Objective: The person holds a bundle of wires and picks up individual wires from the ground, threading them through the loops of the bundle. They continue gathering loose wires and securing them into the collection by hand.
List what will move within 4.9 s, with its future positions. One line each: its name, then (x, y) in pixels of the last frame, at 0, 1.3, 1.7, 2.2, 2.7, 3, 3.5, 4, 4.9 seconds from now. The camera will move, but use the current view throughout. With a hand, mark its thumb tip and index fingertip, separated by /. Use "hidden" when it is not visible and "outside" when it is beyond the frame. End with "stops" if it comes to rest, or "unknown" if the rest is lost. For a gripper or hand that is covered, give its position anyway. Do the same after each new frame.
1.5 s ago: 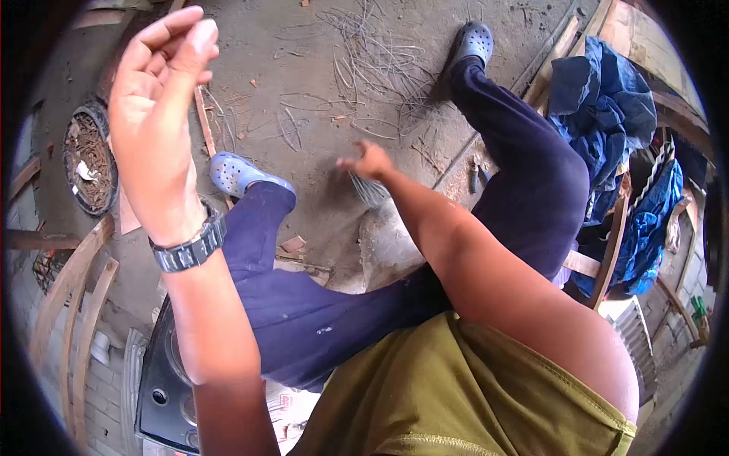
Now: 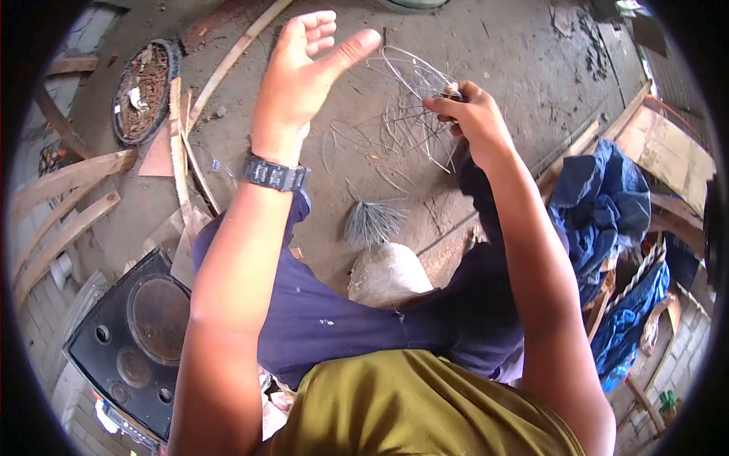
bundle of looped grey wires: hidden (426, 77) (344, 19) (423, 74) (399, 60) (389, 57) (339, 43) (297, 52) (312, 33)
few bent grey wires: (421, 91) (504, 34) (507, 29) (461, 70) (457, 43) (452, 31) (465, 42) hidden hidden
left hand: (367, 46)/(341, 19) (432, 69)/(424, 43) (355, 17)/outside (435, 82)/(433, 50) (394, 38)/(399, 30) (394, 28)/(400, 22) (310, 2)/outside (275, 9)/(276, 2) (335, 21)/(329, 15)
right hand: (425, 103)/(443, 99) (475, 19)/(483, 20) (507, 15)/(499, 20) (463, 12)/(449, 22) (463, 6)/(434, 8) (459, 7)/(443, 16) (460, 25)/(457, 30) (382, 126)/(414, 119) (397, 91)/(404, 88)

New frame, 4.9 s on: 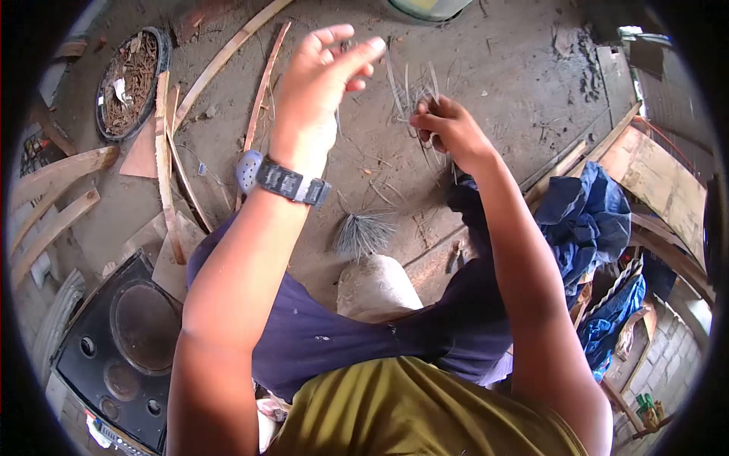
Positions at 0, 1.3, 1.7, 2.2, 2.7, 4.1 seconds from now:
bundle of looped grey wires: (342, 51) (410, 93) (425, 79) (407, 86) (288, 85) (290, 91)
few bent grey wires: (415, 93) (485, 90) (459, 115) (423, 131) hidden hidden
left hand: (373, 44)/(360, 32) (437, 60)/(422, 35) (461, 95)/(458, 53) (427, 97)/(435, 57) (281, 21)/(284, 16) (299, 20)/(302, 17)
right hand: (414, 120)/(419, 116) (507, 74)/(487, 77) (470, 76)/(451, 89) (431, 70)/(424, 83) (346, 147)/(357, 130) (377, 149)/(379, 150)

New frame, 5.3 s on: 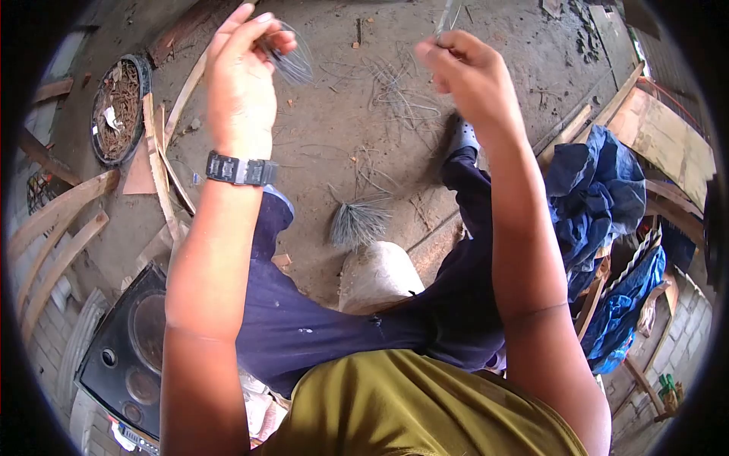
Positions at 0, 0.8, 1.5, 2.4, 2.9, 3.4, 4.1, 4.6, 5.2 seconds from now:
bundle of looped grey wires: (285, 57) (324, 90) (266, 88) (268, 92) (275, 94) (302, 65) (359, 73) (357, 88) (361, 71)
few bent grey wires: (447, 21) (373, 25) hidden hidden hidden hidden hidden hidden hidden
few bent grey wires: hidden hidden hidden (378, 165) (372, 171) (414, 67) (469, 24) (434, 33) (409, 37)
left hand: (255, 23)/(255, 5) (343, 60)/(337, 26) (225, 35)/(236, 22) (244, 41)/(260, 33) (253, 38)/(269, 31) (332, 71)/(313, 33) (372, 54)/(372, 24) (334, 32)/(359, 23) (380, 75)/(377, 42)
right hand: (436, 45)/(431, 50) (399, 39)/(384, 49) (371, 81)/(377, 79) (382, 168)/(387, 164) (373, 177)/(381, 174) (401, 83)/(415, 85) (444, 36)/(450, 44) (409, 55)/(413, 49) (388, 39)/(382, 48)

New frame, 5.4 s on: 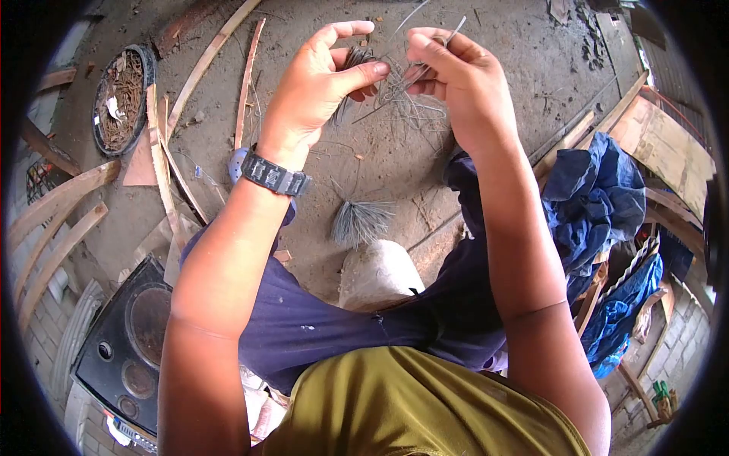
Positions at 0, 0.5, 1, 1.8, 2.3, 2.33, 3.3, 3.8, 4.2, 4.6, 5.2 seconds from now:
bundle of looped grey wires: (354, 68) (324, 54) (340, 125) (261, 145) (284, 102) (283, 108) (298, 111) (330, 103) (431, 110) (395, 81) (428, 136)
few bent grey wires: hidden hidden hidden (471, 160) (471, 160) (471, 160) (484, 169) (475, 143) (438, 121) (433, 140) (431, 134)
left hand: (382, 68)/(377, 34) (336, 27)/(334, 1) (366, 105)/(371, 28) (236, 121)/(236, 66) (278, 97)/(264, 67) (276, 100)/(261, 71) (296, 100)/(278, 81) (333, 96)/(316, 79) (438, 98)/(437, 91) (405, 84)/(400, 69) (436, 146)/(435, 125)
right hand: (421, 38)/(413, 39) (486, 12)/(476, 16) (377, 75)/(380, 45) (466, 224)/(466, 222) (433, 214)/(437, 217) (433, 214)/(437, 217) (484, 167)/(491, 166) (479, 141)/(478, 146) (443, 126)/(439, 135) (437, 151)/(431, 141) (438, 132)/(438, 120)

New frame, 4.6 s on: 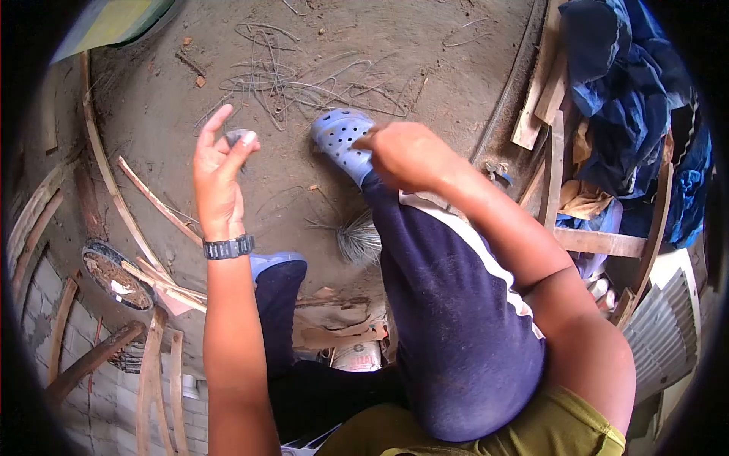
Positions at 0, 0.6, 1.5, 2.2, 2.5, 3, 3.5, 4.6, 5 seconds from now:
bundle of looped grey wires: (238, 139) (342, 171) (285, 131) (298, 148) (279, 133) (314, 159) (290, 156) (279, 119) (228, 137)
few bent grey wires: (364, 137) (346, 156) hidden hidden hidden hidden hidden hidden hidden
bent grey wire: hidden (380, 105) (380, 105) (378, 101) (381, 108) (334, 158) hidden hidden hidden
few bent grey wires: hidden hidden hidden hidden (343, 83) (343, 83) (316, 81) (308, 120) (351, 131)
left hand: (249, 135)/(233, 107) (360, 183)/(344, 133) (306, 138)/(293, 107) (316, 151)/(305, 120) (303, 136)/(286, 102) (344, 172)/(325, 121) (308, 161)/(290, 125) (250, 110)/(243, 87) (208, 123)/(195, 106)
right hand: (378, 159)/(362, 145) (348, 162)/(337, 135) (406, 102)/(409, 98) (389, 111)/(399, 106) (386, 117)/(387, 110) (330, 153)/(331, 141) (321, 97)/(324, 78) (314, 131)/(320, 135) (357, 141)/(353, 129)

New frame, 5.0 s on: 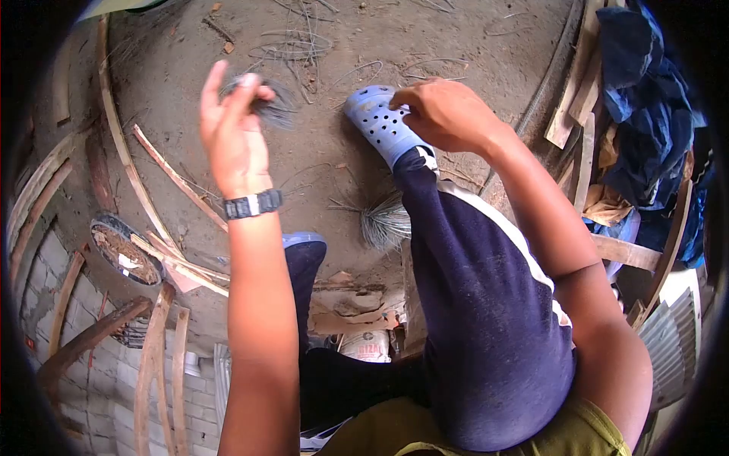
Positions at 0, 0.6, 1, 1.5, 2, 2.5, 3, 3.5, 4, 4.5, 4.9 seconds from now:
bundle of looped grey wires: (260, 100) (361, 109) (337, 99) (326, 140) (334, 141) (346, 120) (325, 115) (324, 114) (300, 125) (199, 301) (153, 398)
few bent grey wires: (396, 105) (381, 101) (359, 107) hidden hidden hidden hidden hidden hidden hidden hidden
bent grey wire: hidden hidden hidden (424, 85) (417, 124) (390, 102) (358, 92) hidden hidden hidden hidden
bent grey wire: (435, 67) (435, 67) (435, 67) (435, 67) (435, 67) (435, 67) (435, 67) (415, 63) (476, 23) (498, 23) (367, 68)
left hand: (240, 82)/(225, 66) (385, 113)/(364, 66) (316, 83)/(299, 57) (316, 120)/(300, 96) (324, 111)/(325, 86) (351, 106)/(329, 82) (330, 101)/(302, 80) (328, 90)/(299, 73) (287, 112)/(267, 88) (176, 317)/(156, 278) (135, 409)/(109, 380)
right hand: (401, 117)/(396, 105) (373, 86)/(374, 85) (375, 115)/(372, 113) (429, 89)/(431, 83) (419, 125)/(426, 121) (387, 94)/(389, 101) (387, 103)/(388, 107) (400, 69)/(408, 68) (466, 21)/(477, 25) (487, 24)/(497, 33) (451, 52)/(435, 22)

